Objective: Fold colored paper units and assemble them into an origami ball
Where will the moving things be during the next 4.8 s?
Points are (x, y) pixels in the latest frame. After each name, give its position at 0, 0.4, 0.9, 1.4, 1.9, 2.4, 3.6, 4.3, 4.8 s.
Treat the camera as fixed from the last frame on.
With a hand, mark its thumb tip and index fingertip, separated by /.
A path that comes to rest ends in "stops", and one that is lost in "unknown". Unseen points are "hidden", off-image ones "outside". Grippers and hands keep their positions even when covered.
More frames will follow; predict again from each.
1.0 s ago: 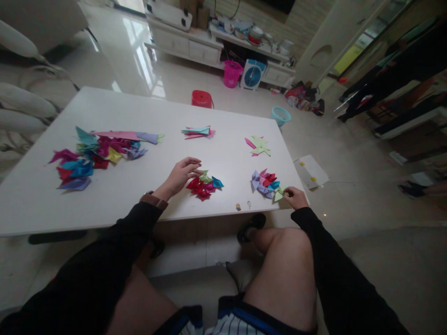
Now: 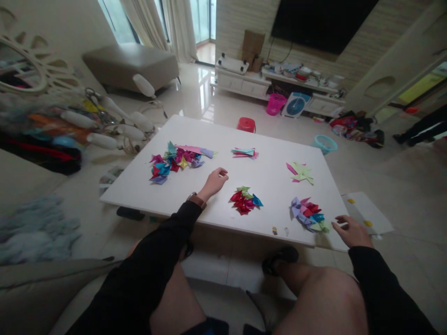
gold folded paper unit: (184, 164) (184, 164) (184, 164) (182, 157) (262, 178) (266, 184) (258, 191) stops
left hand: (226, 176)/(227, 174) (195, 174)/(189, 166) (197, 175)/(193, 171) (201, 171)/(195, 166) (250, 199)/(260, 188) (252, 204)/(263, 194) (258, 194)/(260, 190) (254, 195)/(258, 194) (253, 194)/(254, 195)
right hand: (330, 221)/(335, 220) (293, 199)/(293, 196) (273, 203)/(270, 203) (270, 201)/(267, 201) (271, 186)/(269, 182) (269, 187)/(268, 186) (259, 194)/(258, 191) (257, 194)/(255, 195) (255, 195)/(254, 198)

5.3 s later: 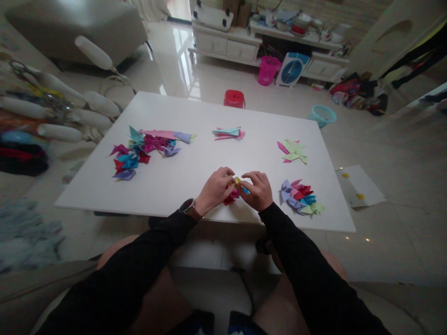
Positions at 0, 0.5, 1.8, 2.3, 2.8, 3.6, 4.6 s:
left hand: (234, 184)/(235, 185) (234, 186)/(237, 186) (238, 189)/(236, 189) (237, 189)/(236, 190) (216, 164)/(220, 161) (196, 166)/(197, 160) (152, 168)/(143, 171)
right hand: (238, 185)/(238, 187) (239, 185)/(238, 188) (239, 188)/(240, 190) (239, 189)/(239, 191) (247, 177)/(246, 179) (244, 178)/(240, 177) (253, 178)/(250, 177)

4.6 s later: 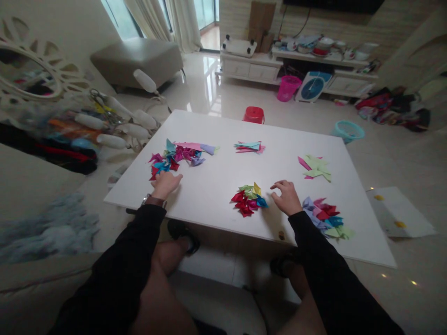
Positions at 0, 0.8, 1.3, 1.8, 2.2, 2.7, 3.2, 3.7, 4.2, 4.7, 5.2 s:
purple folded paper unit: hidden (269, 190) (272, 195) (267, 194) (264, 198) (264, 197) (262, 194) (271, 188) (266, 193) stops
left hand: (181, 176)/(173, 177) (262, 208)/(270, 203) (262, 212)/(269, 210) (260, 198)/(262, 197) (259, 198)/(260, 198) (259, 199)/(259, 199) (256, 195)/(256, 195) (248, 185)/(251, 182) (240, 184)/(243, 180) (206, 174)/(203, 168) (169, 173)/(162, 176)
right hand: (273, 192)/(270, 190) (277, 190)/(276, 193) (270, 197)/(272, 199) (270, 194)/(269, 197) (262, 198)/(261, 200) (262, 198)/(261, 199) (266, 199)/(261, 196) (274, 193)/(272, 195) (267, 198)/(266, 198) (268, 198)/(267, 198) (271, 197)/(271, 197)

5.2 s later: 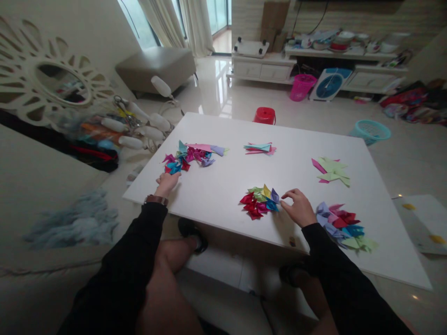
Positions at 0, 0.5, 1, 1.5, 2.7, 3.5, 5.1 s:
red folded paper unit: (167, 170) (176, 152) (276, 179) (282, 192) (273, 193) (287, 194) (278, 208)
left hand: (180, 173)/(174, 175) (196, 167)/(187, 158) (261, 201)/(273, 188) (267, 211)/(280, 201) (274, 200)/(272, 193) (252, 183)/(253, 176) (222, 175)/(221, 171)
right hand: (282, 200)/(281, 200) (283, 197)/(282, 197) (295, 185)/(294, 183) (283, 195)/(282, 194) (277, 195)/(277, 198) (290, 195)/(290, 198) (280, 202)/(283, 207)

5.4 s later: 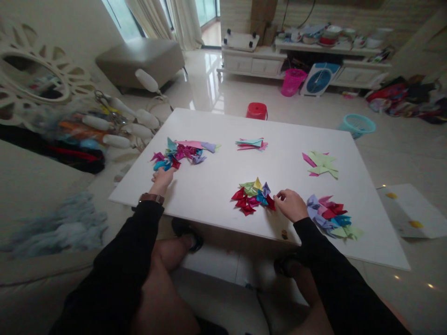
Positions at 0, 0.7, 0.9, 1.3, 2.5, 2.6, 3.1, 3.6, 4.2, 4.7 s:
shiny blue folded paper unit: (166, 166) (201, 155) (214, 152) (260, 182) (271, 189) (270, 189) (271, 189) (275, 191) (266, 194) (234, 207)
red folded paper unit: hidden hidden hidden hidden (240, 196) (240, 196) (240, 191) (248, 175) (252, 177) (252, 177)
right hand: (275, 196)/(277, 201) (273, 194)/(275, 199) (274, 193)/(275, 198) (275, 188)/(274, 192) (276, 189)/(275, 193) (276, 189)/(275, 192) (276, 189)/(275, 193) (282, 192)/(280, 196) (272, 195)/(270, 198) (235, 207)/(236, 210)

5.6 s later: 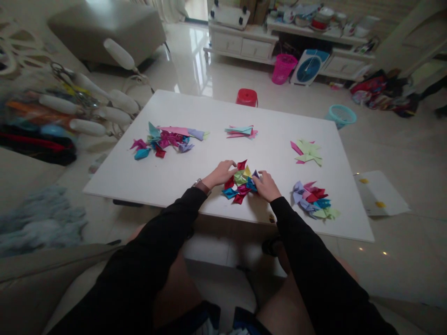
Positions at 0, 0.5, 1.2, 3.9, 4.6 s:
red folded paper unit: (251, 185) hidden hidden (262, 190) (262, 190)
small dark red folded paper: (161, 154) (161, 154) (161, 154) (159, 147) (247, 170)
left hand: (238, 169)/(237, 167) (242, 169)/(241, 167) (244, 171)/(244, 166) (177, 150)/(170, 147) (248, 179)/(250, 181)
right hand: (254, 177)/(257, 173) (257, 180)/(260, 176) (254, 184)/(255, 178) (270, 177)/(270, 172) (270, 176)/(269, 172)

